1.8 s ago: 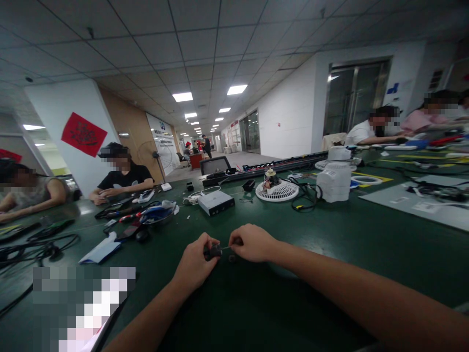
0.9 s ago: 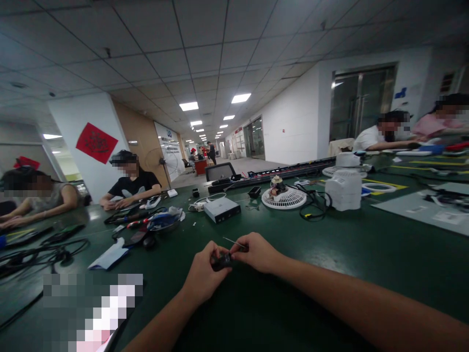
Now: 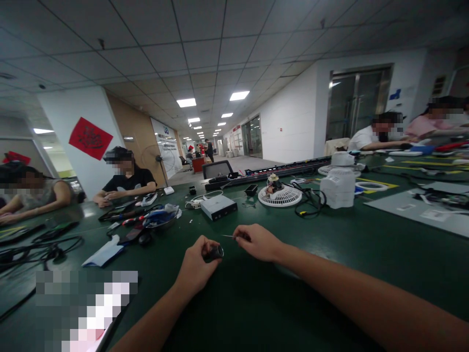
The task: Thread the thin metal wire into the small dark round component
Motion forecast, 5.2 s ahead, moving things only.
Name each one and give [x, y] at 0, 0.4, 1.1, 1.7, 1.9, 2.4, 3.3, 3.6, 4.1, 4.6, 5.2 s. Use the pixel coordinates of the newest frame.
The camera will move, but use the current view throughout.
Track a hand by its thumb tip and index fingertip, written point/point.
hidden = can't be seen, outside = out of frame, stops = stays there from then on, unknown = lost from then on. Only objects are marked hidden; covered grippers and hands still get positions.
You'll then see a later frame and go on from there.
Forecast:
thin metal pin tool with dark handle: [234, 237] [234, 249] [235, 251] [235, 246] [234, 241] [231, 242] [230, 248] [233, 243] [236, 247] stops
left hand: [218, 260]/[210, 255] [219, 262]/[212, 256] [221, 265]/[214, 257] [217, 262]/[214, 257] [214, 260]/[211, 254] [225, 264]/[216, 253] [227, 266]/[216, 258] [219, 258]/[212, 251] [221, 263]/[213, 256] stops
right hand: [237, 241]/[233, 242] [238, 252]/[231, 252] [238, 252]/[232, 255] [237, 249]/[236, 249] [231, 252]/[235, 246] [228, 256]/[227, 253] [228, 260]/[230, 253] [238, 246]/[231, 245] [240, 249]/[232, 249] [239, 249]/[233, 250] [240, 249]/[241, 249]

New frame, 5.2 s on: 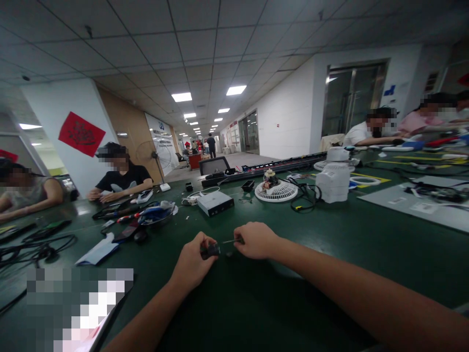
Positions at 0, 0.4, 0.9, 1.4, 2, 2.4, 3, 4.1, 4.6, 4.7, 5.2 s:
thin metal pin tool with dark handle: [234, 241] [226, 250] [227, 240] [229, 245] [231, 240] [232, 242] [239, 262] [229, 236] [231, 233] [234, 238] [234, 242]
small round cap: [229, 253] hidden hidden hidden hidden hidden [254, 287] hidden hidden hidden hidden
left hand: [215, 255]/[210, 249] [211, 253]/[208, 247] [221, 259]/[213, 248] [224, 263]/[212, 252] [218, 258]/[211, 248] [217, 256]/[209, 248] [211, 251]/[207, 246] [224, 261]/[211, 250] [217, 254]/[210, 245] [214, 252]/[207, 244] [218, 256]/[209, 247]
right hand: [237, 242]/[237, 242] [227, 261]/[226, 253] [223, 252]/[221, 248] [225, 256]/[229, 245] [235, 243]/[230, 244] [235, 243]/[229, 245] [247, 288]/[241, 274] [227, 255]/[226, 251] [233, 235]/[230, 235] [237, 238]/[232, 239] [237, 243]/[230, 244]

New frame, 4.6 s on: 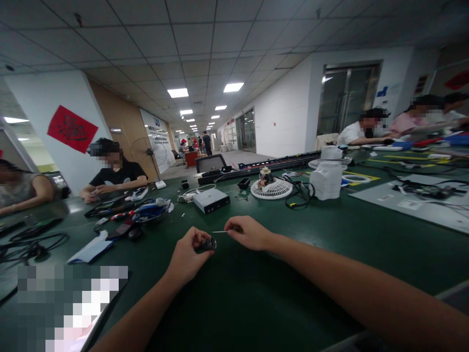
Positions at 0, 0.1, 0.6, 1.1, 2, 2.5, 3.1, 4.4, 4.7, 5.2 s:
thin metal pin tool with dark handle: [226, 231] [229, 235] [229, 239] [226, 239] [227, 235] [222, 234] [222, 236] [226, 240] [225, 246] [224, 233]
left hand: [212, 251]/[205, 243] [209, 249]/[202, 242] [213, 253]/[204, 245] [212, 255]/[205, 248] [208, 250]/[204, 246] [214, 256]/[211, 242] [218, 261]/[206, 249] [214, 258]/[205, 247] [211, 255]/[205, 247] [208, 251]/[204, 246]
right hand: [229, 233]/[225, 233] [232, 235]/[227, 236] [232, 241]/[225, 241] [230, 240]/[224, 242] [225, 247]/[228, 241] [220, 246]/[218, 241] [220, 251]/[222, 246] [229, 240]/[224, 242] [229, 245]/[224, 248] [223, 242]/[222, 232]

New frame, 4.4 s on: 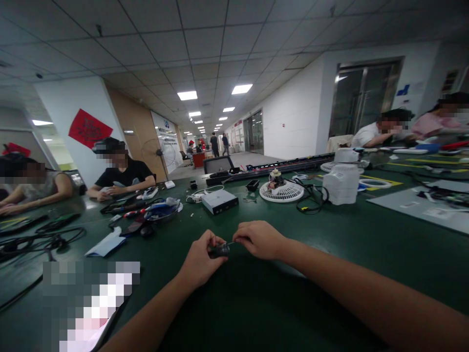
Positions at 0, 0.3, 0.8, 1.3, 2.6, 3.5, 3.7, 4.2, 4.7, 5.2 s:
thin metal pin tool with dark handle: [236, 242] [236, 248] [234, 234] [239, 226] [231, 237] [236, 247] [235, 243] [235, 242] [235, 245] [237, 248]
left hand: [224, 259]/[215, 248] [221, 256]/[216, 248] [218, 252]/[214, 247] [223, 256]/[217, 246] [226, 258]/[218, 251] [221, 257]/[215, 249] [222, 257]/[215, 249] [221, 255]/[214, 248] [221, 258]/[215, 249] [222, 260]/[216, 250]
right hand: [240, 241]/[234, 243] [239, 246]/[234, 249] [232, 243]/[231, 234] [233, 245]/[227, 234] [229, 249]/[226, 241] [239, 251]/[231, 250] [238, 246]/[231, 245] [238, 246]/[231, 245] [238, 248]/[231, 248] [237, 250]/[231, 251]

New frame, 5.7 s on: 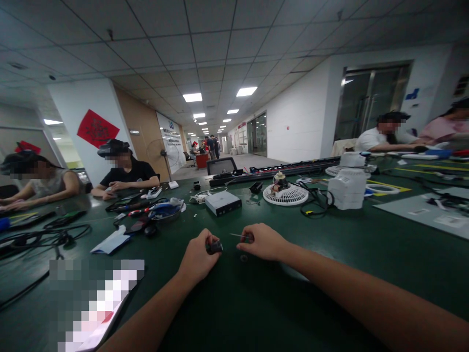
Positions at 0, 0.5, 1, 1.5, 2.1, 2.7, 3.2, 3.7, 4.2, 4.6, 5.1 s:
dark cylindrical component: [215, 247] [220, 249] [223, 251] [224, 252] [218, 247] [218, 250] [219, 250] [218, 250] [219, 252] [219, 251] [216, 248]
thin metal pin tool with dark handle: [242, 236] [235, 236] [234, 241] [236, 237] [238, 235] [237, 246] [238, 245] [237, 248] [238, 248] [239, 249] [243, 236]
left hand: [219, 252]/[214, 246] [225, 256]/[216, 247] [230, 261]/[217, 251] [229, 263]/[218, 252] [223, 254]/[213, 248] [224, 258]/[216, 250] [223, 258]/[216, 250] [222, 258]/[216, 250] [223, 259]/[215, 250] [223, 259]/[216, 250] [220, 253]/[214, 249]
right hand: [239, 248]/[243, 244] [235, 244]/[230, 242] [231, 253]/[235, 248] [230, 255]/[235, 245] [244, 238]/[239, 238] [245, 248]/[236, 247] [244, 247]/[236, 246] [243, 250]/[234, 249] [243, 249]/[235, 249] [243, 250]/[235, 250] [245, 238]/[247, 240]

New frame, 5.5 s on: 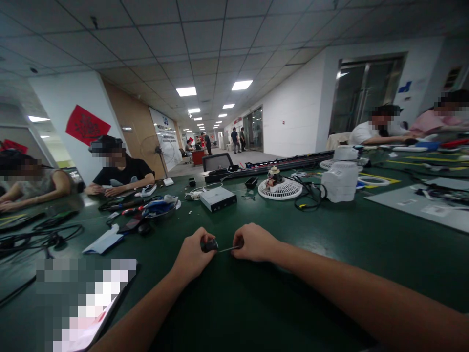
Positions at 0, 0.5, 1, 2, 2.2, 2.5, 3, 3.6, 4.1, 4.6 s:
dark cylindrical component: [210, 245] [211, 248] [216, 248] [224, 255] [224, 253] [223, 251] [218, 247] [212, 247] stops
thin metal pin tool with dark handle: [232, 248] [235, 236] [228, 233] [232, 245] [231, 241] [230, 244] [229, 228] [231, 236] [231, 243] [236, 229]
left hand: [213, 250]/[208, 246] [215, 252]/[209, 246] [224, 257]/[212, 246] [229, 266]/[213, 250] [229, 264]/[211, 249] [228, 257]/[217, 251] [226, 253]/[218, 248] [219, 254]/[213, 242] [219, 255]/[214, 245] [217, 251]/[210, 243]
right hand: [233, 255]/[234, 251] [238, 239]/[238, 242] [228, 245]/[226, 243] [230, 255]/[232, 247] [229, 252]/[232, 244] [232, 248]/[231, 243] [224, 246]/[227, 241] [234, 239]/[231, 239] [235, 245]/[232, 245] [237, 229]/[243, 237]

